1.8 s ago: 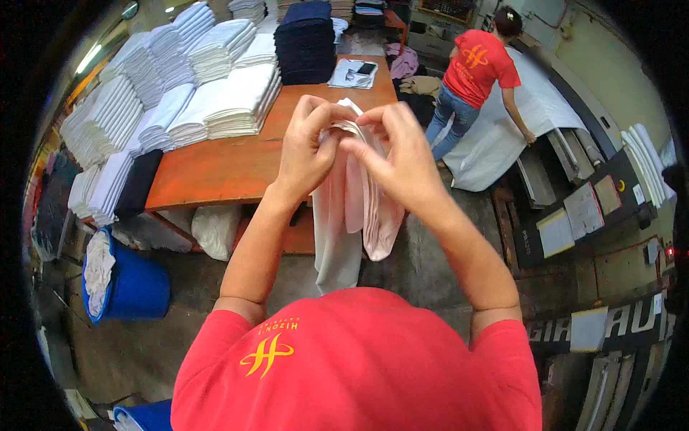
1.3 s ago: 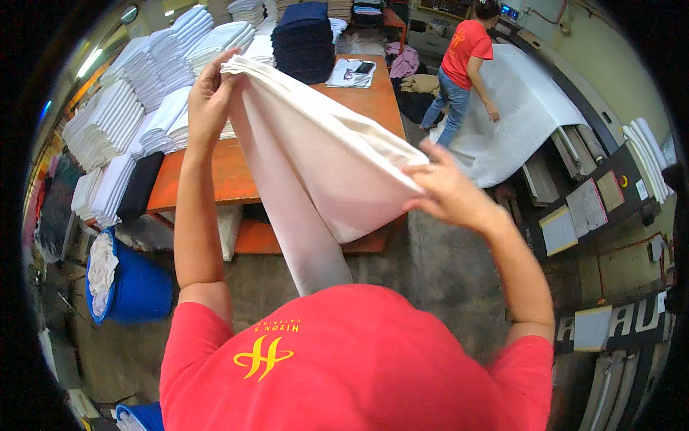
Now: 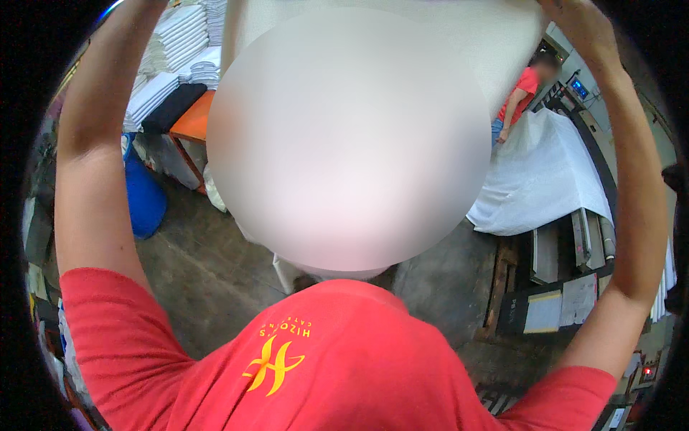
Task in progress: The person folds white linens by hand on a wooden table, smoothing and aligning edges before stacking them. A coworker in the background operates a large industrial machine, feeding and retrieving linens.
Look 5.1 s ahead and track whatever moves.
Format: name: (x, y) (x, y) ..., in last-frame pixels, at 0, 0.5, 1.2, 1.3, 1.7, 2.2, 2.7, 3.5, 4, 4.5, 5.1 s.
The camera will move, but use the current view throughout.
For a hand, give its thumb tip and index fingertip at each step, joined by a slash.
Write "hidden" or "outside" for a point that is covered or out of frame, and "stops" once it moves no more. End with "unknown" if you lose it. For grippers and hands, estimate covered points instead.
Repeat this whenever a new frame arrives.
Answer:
white linen tablecloth: (355, 129) (380, 118) (387, 100) (387, 103) (372, 136) (367, 140) (360, 150) (359, 152) (358, 150) (337, 98) (389, 74)
right hand: outside (488, 25)/(507, 23) (462, 34)/(469, 31) (457, 43)/(462, 39) (413, 107)/(418, 97) (405, 191)/(409, 186) (397, 202)/(403, 205) (398, 212)/(390, 215) (401, 209)/(398, 210) (479, 128)/(479, 125) outside/(490, 5)

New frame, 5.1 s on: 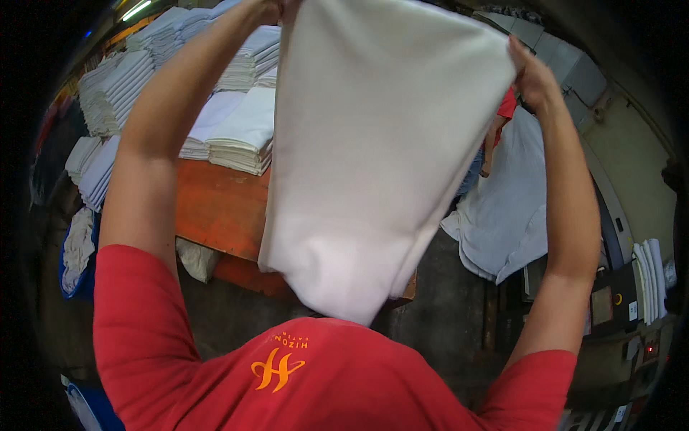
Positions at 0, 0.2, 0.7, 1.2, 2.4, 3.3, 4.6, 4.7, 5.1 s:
white linen tablecloth: (371, 151) (388, 85) (333, 213) (331, 228) (328, 211) (332, 202) stops
left hand: outside outside (254, 281)/(253, 274) (260, 305)/(260, 300) (288, 186)/(282, 188) (294, 167)/(293, 166) (281, 203)/(269, 205) (284, 197)/(274, 202) (286, 140)/(282, 141)
right hand: (512, 38)/(500, 44) outside/(509, 0) (390, 270)/(388, 272) (385, 312)/(389, 316) (377, 206)/(378, 211) (375, 165)/(375, 170) (378, 201)/(382, 207) (377, 203)/(380, 210) (392, 154)/(391, 154)

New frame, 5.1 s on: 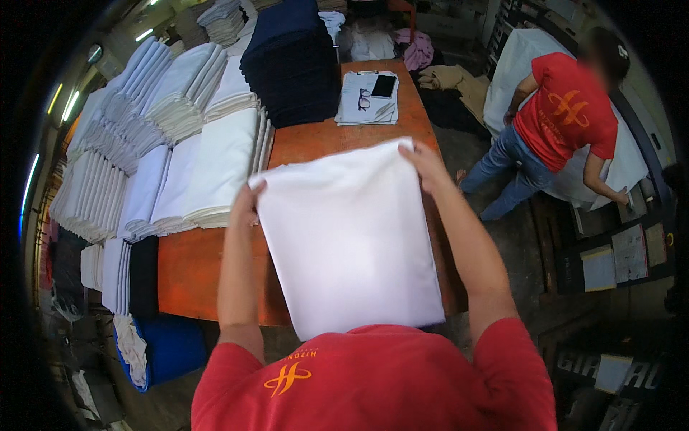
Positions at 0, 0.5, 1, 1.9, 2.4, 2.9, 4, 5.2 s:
white linen tablecloth: (350, 237) (328, 146) (349, 227) (359, 240) (357, 265) (350, 262) (352, 248) (283, 235)
left hand: (263, 179)/(261, 178) (212, 163)/(223, 171) (287, 275)/(287, 283) (298, 299)/(289, 297) (291, 326)/(282, 312) (270, 239)/(273, 234) (294, 246)/(282, 250) (241, 247)/(243, 235)
right hand: (398, 146)/(397, 144) (439, 136)/(428, 138) (419, 254)/(426, 258) (428, 281)/(443, 279) (438, 315)/(436, 287) (415, 220)/(414, 223) (417, 252)/(422, 252) (336, 198)/(342, 167)

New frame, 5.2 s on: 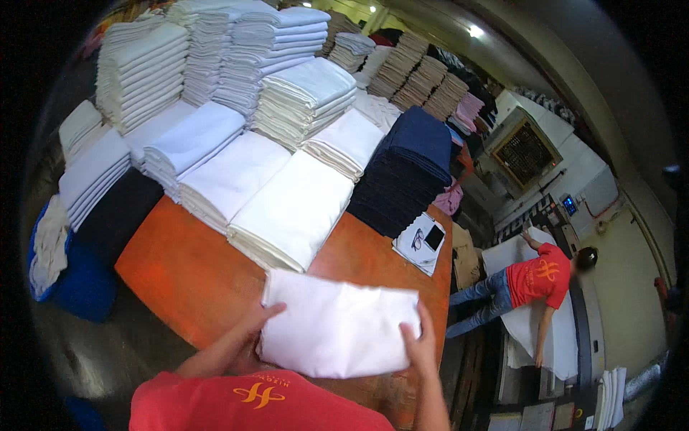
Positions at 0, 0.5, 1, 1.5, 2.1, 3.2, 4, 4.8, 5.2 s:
white linen tablecloth: (339, 325) (374, 93) (351, 133) (351, 134) (346, 150) (354, 137) (342, 137) (354, 143) (347, 152)
left hand: (283, 305)/(282, 290) (337, 113)/(324, 108) (338, 141)/(318, 146) (327, 134)/(314, 137) (354, 120)/(351, 115) (327, 140)/(323, 128) (314, 151)/(317, 138) (367, 120)/(369, 114) (351, 115)/(350, 109)
right hand: (404, 326)/(420, 307) (427, 53)/(434, 41) (391, 192)/(396, 181) (385, 208)/(395, 201) (391, 223)/(408, 229) (391, 234)/(403, 236) (354, 169)/(354, 165) (347, 239)/(359, 226) (335, 274)/(346, 264)

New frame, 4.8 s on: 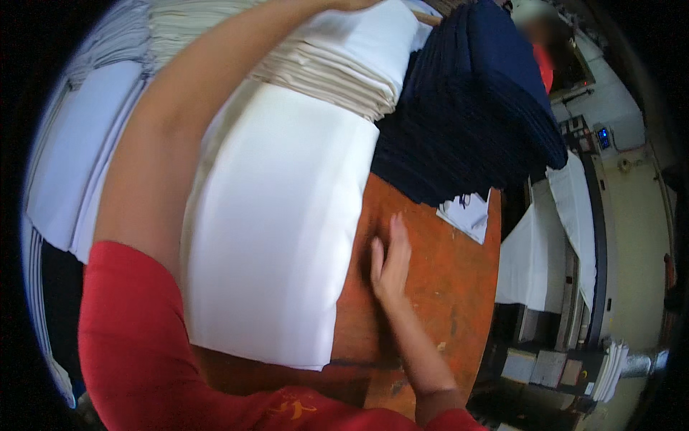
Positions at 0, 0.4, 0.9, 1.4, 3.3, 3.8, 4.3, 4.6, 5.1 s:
white linen tablecloth: (361, 41) (348, 53) (404, 56) stops
left hand: outside outside (342, 70)/(353, 38) (341, 64)/(344, 35) unknown
right hand: (374, 235)/(392, 209) (358, 280)/(372, 259) (356, 271)/(370, 251) (346, 328)/(354, 306) outside (439, 422)/(443, 415) (483, 371)/(484, 366) (500, 338)/(496, 336) (515, 302)/(508, 303)

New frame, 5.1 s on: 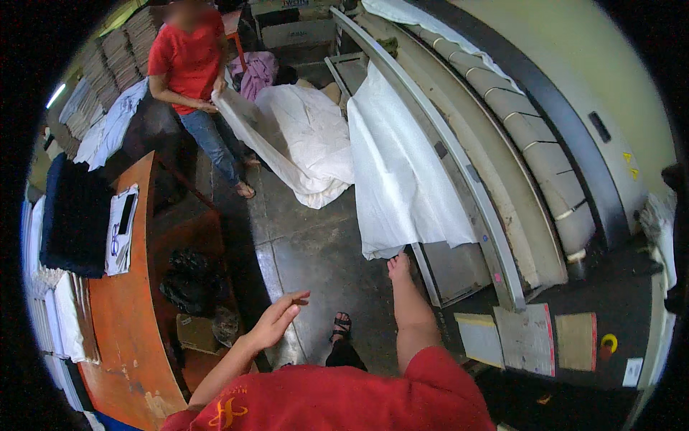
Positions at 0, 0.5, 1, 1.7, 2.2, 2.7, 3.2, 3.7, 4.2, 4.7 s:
large white linen sheet: (404, 178) (402, 176) (378, 203) (316, 276) (308, 329) (310, 385) (298, 419) (290, 385) outside (323, 406)
left hand: (296, 309)/(305, 295) (336, 278)/(349, 288) (326, 267)/(348, 273) (238, 362)/(252, 348) (262, 412)/(275, 407) outside outside (246, 417)/(270, 422) (259, 387)/(276, 388) outside
right hand: (400, 248)/(400, 252) (402, 232)/(398, 232) (348, 309)/(348, 308) (276, 399)/(280, 398) outside outside outside outside unknown

